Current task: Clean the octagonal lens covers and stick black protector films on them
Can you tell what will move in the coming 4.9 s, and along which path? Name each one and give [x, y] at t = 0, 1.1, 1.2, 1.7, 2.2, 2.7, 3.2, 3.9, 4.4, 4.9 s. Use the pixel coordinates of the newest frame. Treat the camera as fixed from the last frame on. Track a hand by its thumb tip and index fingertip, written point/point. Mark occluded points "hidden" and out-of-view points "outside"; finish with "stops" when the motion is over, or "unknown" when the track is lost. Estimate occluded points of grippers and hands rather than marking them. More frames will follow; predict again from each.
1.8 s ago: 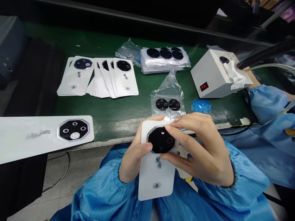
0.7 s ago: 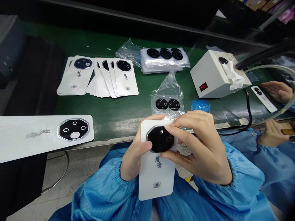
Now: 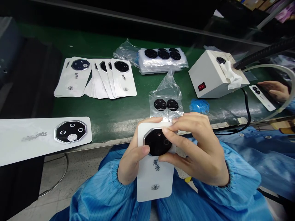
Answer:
white phone back cover: [156, 161] [160, 164] [160, 164] [160, 165] [161, 164] [163, 162] [164, 155] [162, 155] [158, 154] [158, 152]
black octagonal protector film: [158, 142] [160, 142] [160, 142] [160, 141] [161, 142] [161, 139] [163, 140] [159, 128] stops
left hand: [153, 143]/[161, 120] [156, 147]/[151, 117] [156, 145]/[150, 117] [156, 144]/[151, 116] [161, 152]/[151, 115] [162, 147]/[155, 113] [160, 145]/[156, 118] [155, 134]/[156, 138] [155, 136]/[155, 141] [157, 138]/[156, 139]
right hand: [158, 153]/[163, 133] [165, 153]/[168, 132] [165, 154]/[167, 131] [166, 157]/[167, 131] [167, 157]/[169, 131] [170, 152]/[171, 126] [177, 136]/[182, 141] [165, 140]/[165, 142] [161, 138]/[162, 142] [159, 139]/[160, 141]

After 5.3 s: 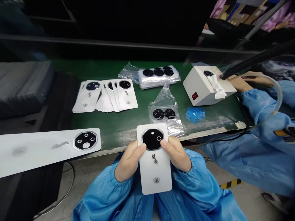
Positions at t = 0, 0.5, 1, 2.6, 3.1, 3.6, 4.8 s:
white phone back cover: [154, 158] [151, 179] [137, 165] [131, 98] stops
black octagonal protector film: [153, 139] [152, 161] [136, 148] [129, 89] stops
white phone back cover: [52, 149] [52, 149] [52, 149] [108, 123] [129, 147] [138, 143] [143, 142]
left hand: [146, 142]/[150, 152] [145, 161]/[145, 167] [125, 145]/[125, 154] [123, 121]/[137, 128] [112, 129]/[128, 117] [135, 130]/[129, 116] [140, 129]/[132, 114]
right hand: [161, 140]/[159, 151] [153, 159]/[152, 166] [122, 148]/[137, 151] [134, 104]/[133, 112] [129, 112]/[132, 118] [135, 105]/[132, 110] [139, 101]/[136, 108]

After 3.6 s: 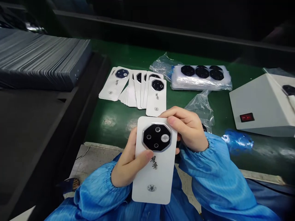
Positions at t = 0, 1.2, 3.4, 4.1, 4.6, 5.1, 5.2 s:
white phone back cover: [154, 161] [162, 164] [172, 166] [145, 148] [155, 171] [150, 213] [148, 216]
left hand: [158, 150]/[153, 126] [165, 152]/[158, 125] [173, 148]/[160, 121] [149, 131]/[143, 115] [146, 140]/[174, 148] [127, 173]/[188, 189] [128, 175]/[187, 188]
right hand: [166, 116]/[160, 121] [176, 115]/[167, 120] unknown

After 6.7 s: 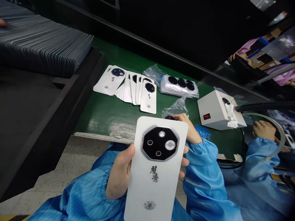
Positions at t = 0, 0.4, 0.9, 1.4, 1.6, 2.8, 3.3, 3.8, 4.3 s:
white phone back cover: [155, 171] [151, 161] [146, 149] [159, 159] [158, 159] [158, 162] [161, 161] [159, 164] [161, 164]
black octagonal protector film: [170, 118] [173, 118] [172, 122] [165, 142] stops
left hand: [146, 139]/[183, 143] [140, 131]/[171, 135] [136, 124]/[158, 123] [149, 137]/[164, 133] [150, 137]/[161, 125] [157, 143]/[155, 124] [158, 141]/[157, 123] [165, 152]/[155, 123] [165, 153]/[158, 123]
right hand: [172, 122]/[173, 118] [170, 125]/[173, 119] [172, 126]/[173, 117] [165, 149]/[172, 135] [164, 150]/[170, 135] [164, 152]/[168, 135] [166, 149]/[168, 136] [166, 152]/[169, 134] [166, 152]/[170, 134]

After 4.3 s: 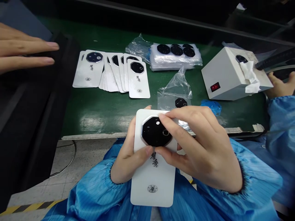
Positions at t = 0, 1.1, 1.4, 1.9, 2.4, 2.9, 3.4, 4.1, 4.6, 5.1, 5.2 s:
white phone back cover: [154, 158] [155, 155] [155, 154] [152, 153] [145, 149] [143, 144] [150, 146] [150, 152] [150, 150] [154, 153] [153, 154]
black octagonal protector film: [156, 131] [157, 132] [157, 131] [160, 128] [172, 92] [166, 103] stops
left hand: [158, 144]/[148, 108] [158, 143]/[147, 108] [158, 141]/[146, 108] [159, 139]/[147, 109] [150, 133]/[140, 107] [144, 126]/[137, 106] [147, 137]/[143, 103] [150, 139]/[151, 108] [151, 139]/[147, 109] [156, 148]/[148, 113] [156, 147]/[147, 112]
right hand: [159, 142]/[162, 119] [157, 146]/[161, 121] [156, 145]/[159, 123] [161, 140]/[160, 117] [175, 98]/[174, 89] [166, 109]/[165, 100] [167, 110]/[166, 101] [170, 108]/[167, 104] [180, 114]/[174, 111] [164, 155]/[157, 155] [161, 157]/[155, 156]

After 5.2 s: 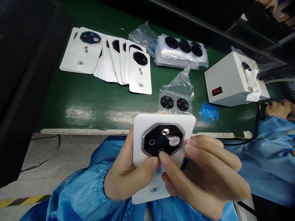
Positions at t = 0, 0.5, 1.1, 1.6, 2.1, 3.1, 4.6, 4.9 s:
white phone back cover: [159, 161] [156, 157] [156, 162] [157, 161] [156, 156] [143, 145] [164, 156] [165, 156]
white cleaning cloth: [253, 85] [253, 85] [253, 85] [253, 85] [253, 85] [248, 89] [195, 147] [193, 149]
left hand: [161, 153]/[156, 111] [159, 148]/[154, 108] [160, 147]/[154, 111] [160, 148]/[152, 110] [159, 139]/[147, 112] [147, 132]/[135, 111] [168, 138]/[173, 131] [166, 138]/[176, 138]
right hand: [167, 164]/[159, 163] [164, 154]/[156, 159] [190, 191]/[168, 168] [193, 187]/[173, 171] [178, 171]/[170, 157] [256, 97]/[251, 99] [190, 144]/[196, 140] [188, 146]/[192, 145]

